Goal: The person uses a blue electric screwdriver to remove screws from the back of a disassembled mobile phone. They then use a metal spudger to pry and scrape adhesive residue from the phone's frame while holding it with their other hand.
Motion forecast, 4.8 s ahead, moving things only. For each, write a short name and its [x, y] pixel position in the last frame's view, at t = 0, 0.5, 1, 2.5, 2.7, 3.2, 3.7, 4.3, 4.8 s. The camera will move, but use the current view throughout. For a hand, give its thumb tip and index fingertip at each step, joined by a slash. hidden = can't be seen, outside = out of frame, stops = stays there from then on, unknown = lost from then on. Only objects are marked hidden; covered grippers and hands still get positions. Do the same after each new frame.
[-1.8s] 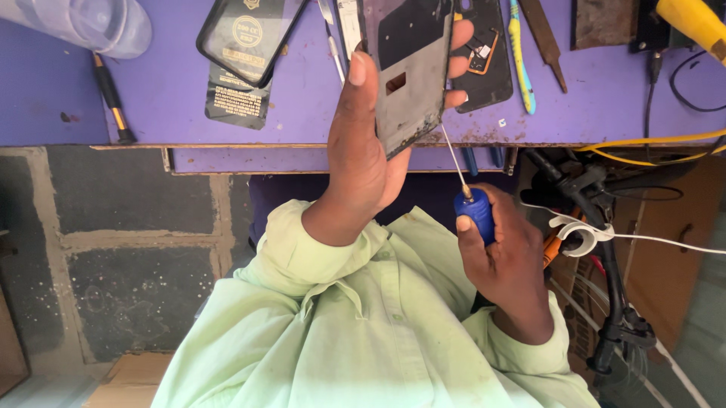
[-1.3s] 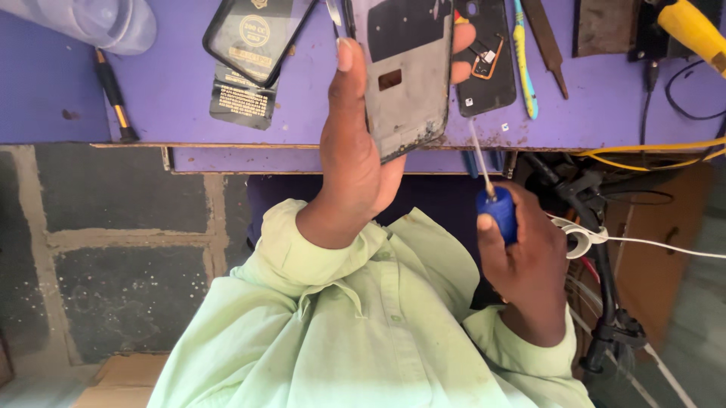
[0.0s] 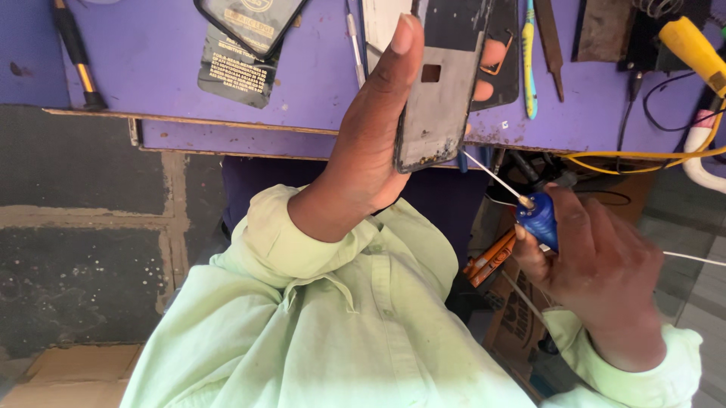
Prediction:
gray and black phone frame: [445, 63] [448, 65] [452, 72] [457, 75] [462, 77] [476, 60] [473, 63] [476, 83] [482, 92]
blue electric screwdriver: [539, 218] [541, 215] [545, 210] [548, 206] [550, 205] [550, 196] [554, 216] [547, 228] [560, 233]
left hand: [394, 44]/[472, 40] [397, 46]/[473, 36] [409, 52]/[482, 28] [420, 55]/[482, 51] [421, 58]/[484, 54] [426, 53]/[495, 47] [428, 54]/[491, 44] [439, 119]/[482, 56] [443, 148]/[484, 75]
right hand: [521, 217]/[555, 187] [524, 215]/[558, 187] [523, 211]/[561, 182] [526, 207]/[564, 178] [530, 207]/[567, 179] [539, 203]/[579, 167] [532, 226]/[573, 187] [532, 241]/[547, 204] [544, 245]/[558, 208]

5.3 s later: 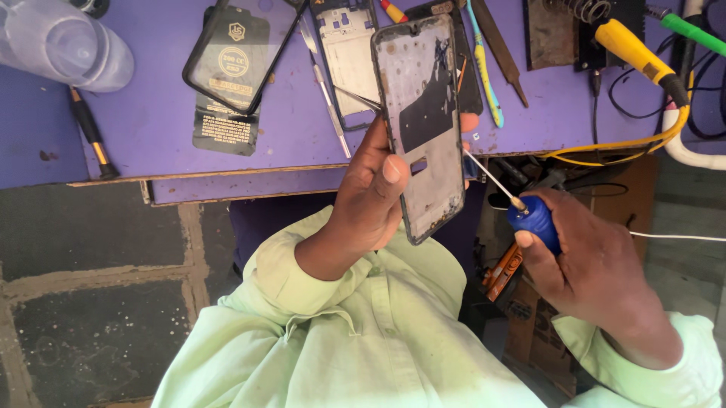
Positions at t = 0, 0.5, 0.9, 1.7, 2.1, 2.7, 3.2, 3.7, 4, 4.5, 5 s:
gray and black phone frame: [421, 126] [417, 122] [416, 122] [424, 136] [420, 139] [421, 138] [424, 139] [426, 141] [425, 141] [422, 140] [419, 140]
blue electric screwdriver: [533, 222] [531, 227] [527, 235] [524, 223] [524, 225] [520, 231] [520, 225] [520, 220] [520, 218] [516, 225] [515, 228]
left hand: [390, 166]/[429, 106] [387, 163]/[424, 105] [381, 155]/[423, 105] [388, 159]/[428, 134] [386, 157]/[427, 124] [392, 156]/[427, 138] [394, 158]/[428, 141] [397, 156]/[426, 142] [395, 157]/[427, 137] [391, 150]/[426, 129] [392, 154]/[423, 124]
right hand: [519, 232]/[530, 198] [518, 239]/[525, 205] [513, 245]/[523, 211] [508, 233]/[523, 199] [510, 234]/[527, 201] [508, 240]/[527, 204] [507, 233]/[525, 197] [509, 226]/[531, 194] [509, 227]/[529, 192] [507, 233]/[525, 199] [503, 238]/[521, 204]

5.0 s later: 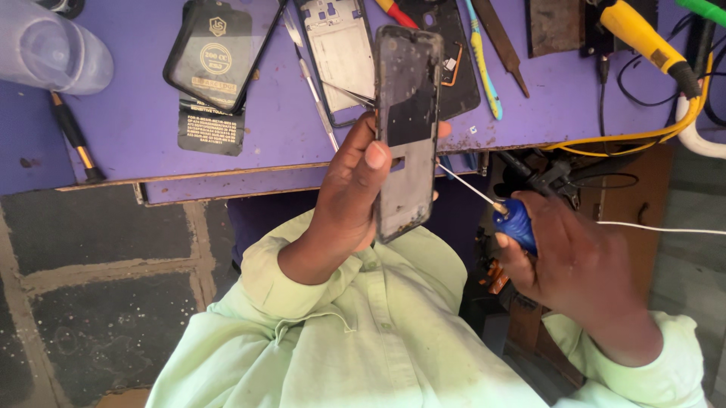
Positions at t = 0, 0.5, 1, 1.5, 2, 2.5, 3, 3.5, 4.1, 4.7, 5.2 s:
gray and black phone frame: [407, 134] [413, 135] [415, 135] [424, 137] [424, 141] [428, 142] [425, 143] [424, 146] [416, 145] [409, 145] [414, 153]
blue electric screwdriver: [515, 223] [504, 219] [505, 218] [506, 217] [508, 214] [510, 212] [506, 217] [507, 208] [507, 213] [504, 214] [509, 199]
left hand: [375, 152]/[413, 116] [395, 178]/[420, 113] [395, 184]/[422, 107] [409, 186]/[428, 114] [407, 185]/[429, 108] [412, 187]/[433, 124] [409, 186]/[431, 116] [406, 187]/[432, 128] [393, 179]/[426, 125] [379, 175]/[417, 114] [388, 181]/[424, 134]
right hand: [503, 233]/[522, 198] [491, 228]/[503, 194] [491, 227]/[503, 194] [494, 226]/[506, 193] [494, 223]/[511, 189] [495, 220]/[512, 187] [494, 226]/[507, 193] [495, 217]/[506, 185] [494, 221]/[507, 189] [491, 221]/[505, 189] [494, 206]/[512, 175]

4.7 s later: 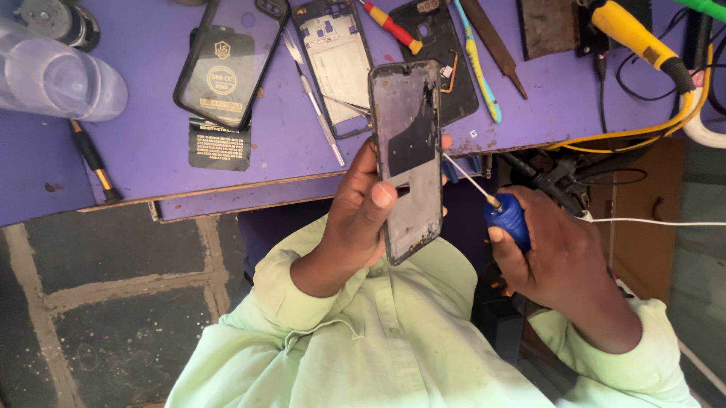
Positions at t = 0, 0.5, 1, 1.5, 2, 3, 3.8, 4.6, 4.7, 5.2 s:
gray and black phone frame: [408, 160] [414, 167] [413, 168] [416, 170] [419, 175] [423, 188] [393, 154] [387, 156] [391, 163] [383, 168]
blue electric screwdriver: [506, 220] [510, 205] [508, 204] [497, 207] [498, 197] [507, 186] [491, 229] [436, 274] [436, 268] [441, 252]
left hand: [380, 191]/[416, 129] [389, 197]/[423, 148] [385, 198]/[423, 133] [390, 205]/[423, 132] [393, 210]/[426, 138] [386, 208]/[434, 148] [355, 182]/[418, 129] [405, 196]/[341, 115] [404, 200]/[366, 146] [398, 211]/[367, 168]
right hand: [494, 228]/[507, 195] [496, 213]/[513, 182] [495, 213]/[509, 179] [486, 215]/[495, 181] [486, 205]/[496, 173] [493, 191]/[507, 157] [484, 236]/[482, 200] [441, 279]/[418, 253] [438, 275]/[420, 249] [437, 260]/[428, 233]

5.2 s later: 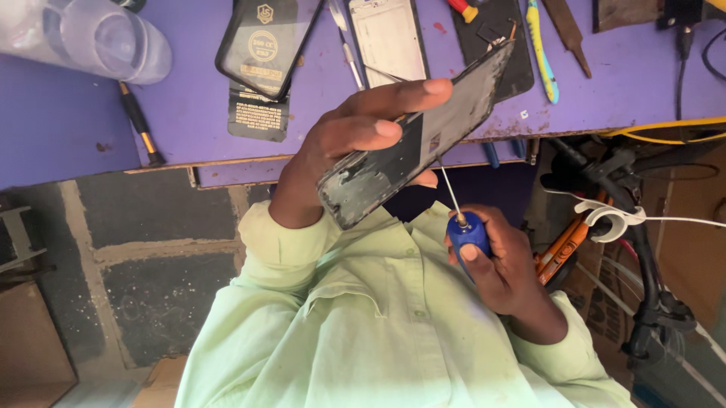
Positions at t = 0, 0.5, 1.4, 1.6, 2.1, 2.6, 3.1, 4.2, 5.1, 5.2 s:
gray and black phone frame: [415, 139] [412, 135] [409, 135] [409, 134] [407, 133] [410, 134] [416, 120] stops
left hand: [428, 189]/[398, 136] [427, 189]/[388, 134] [428, 185]/[385, 133] [428, 184]/[386, 130] [427, 184]/[385, 131] [428, 195]/[387, 128] [424, 203]/[390, 119] [422, 201]/[381, 126] [424, 201]/[394, 133] [425, 201]/[395, 129]

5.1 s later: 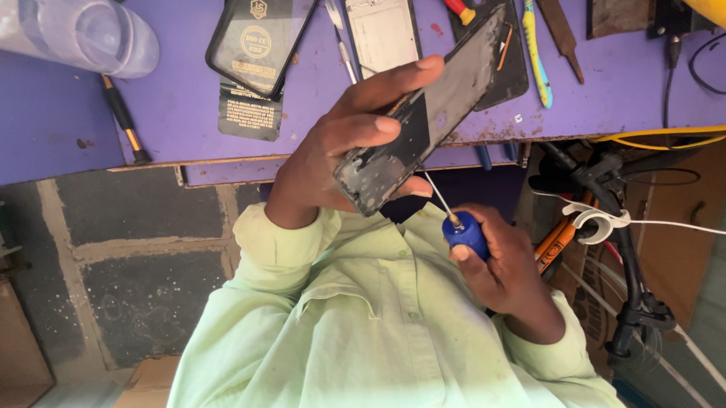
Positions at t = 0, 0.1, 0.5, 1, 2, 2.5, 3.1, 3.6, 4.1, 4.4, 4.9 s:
gray and black phone frame: [422, 113] [422, 114] [421, 114] [414, 127] [365, 116] [339, 131] [352, 146] [355, 145] [355, 148] [353, 150] [221, 71]
blue electric screwdriver: [464, 235] [463, 236] [464, 235] [496, 209] [500, 211] [520, 231] [528, 232] [533, 229] [530, 227] [530, 226] [542, 231]
left hand: [424, 200]/[399, 132] [426, 200]/[400, 128] [424, 203]/[397, 128] [418, 208]/[383, 138] [386, 194]/[319, 60] [353, 213]/[297, 51] [370, 220]/[322, 76] [375, 220]/[324, 80] [377, 218]/[319, 80] [378, 218]/[314, 82] [216, 82]/[144, 23]
right hand: [455, 247]/[456, 216] [453, 248]/[456, 216] [454, 247]/[456, 216] [488, 215]/[487, 190] [492, 214]/[493, 191] [504, 238]/[515, 205] [511, 238]/[531, 202] [513, 236]/[533, 202] [511, 233]/[530, 199] [509, 232]/[530, 199] [547, 239]/[538, 198]

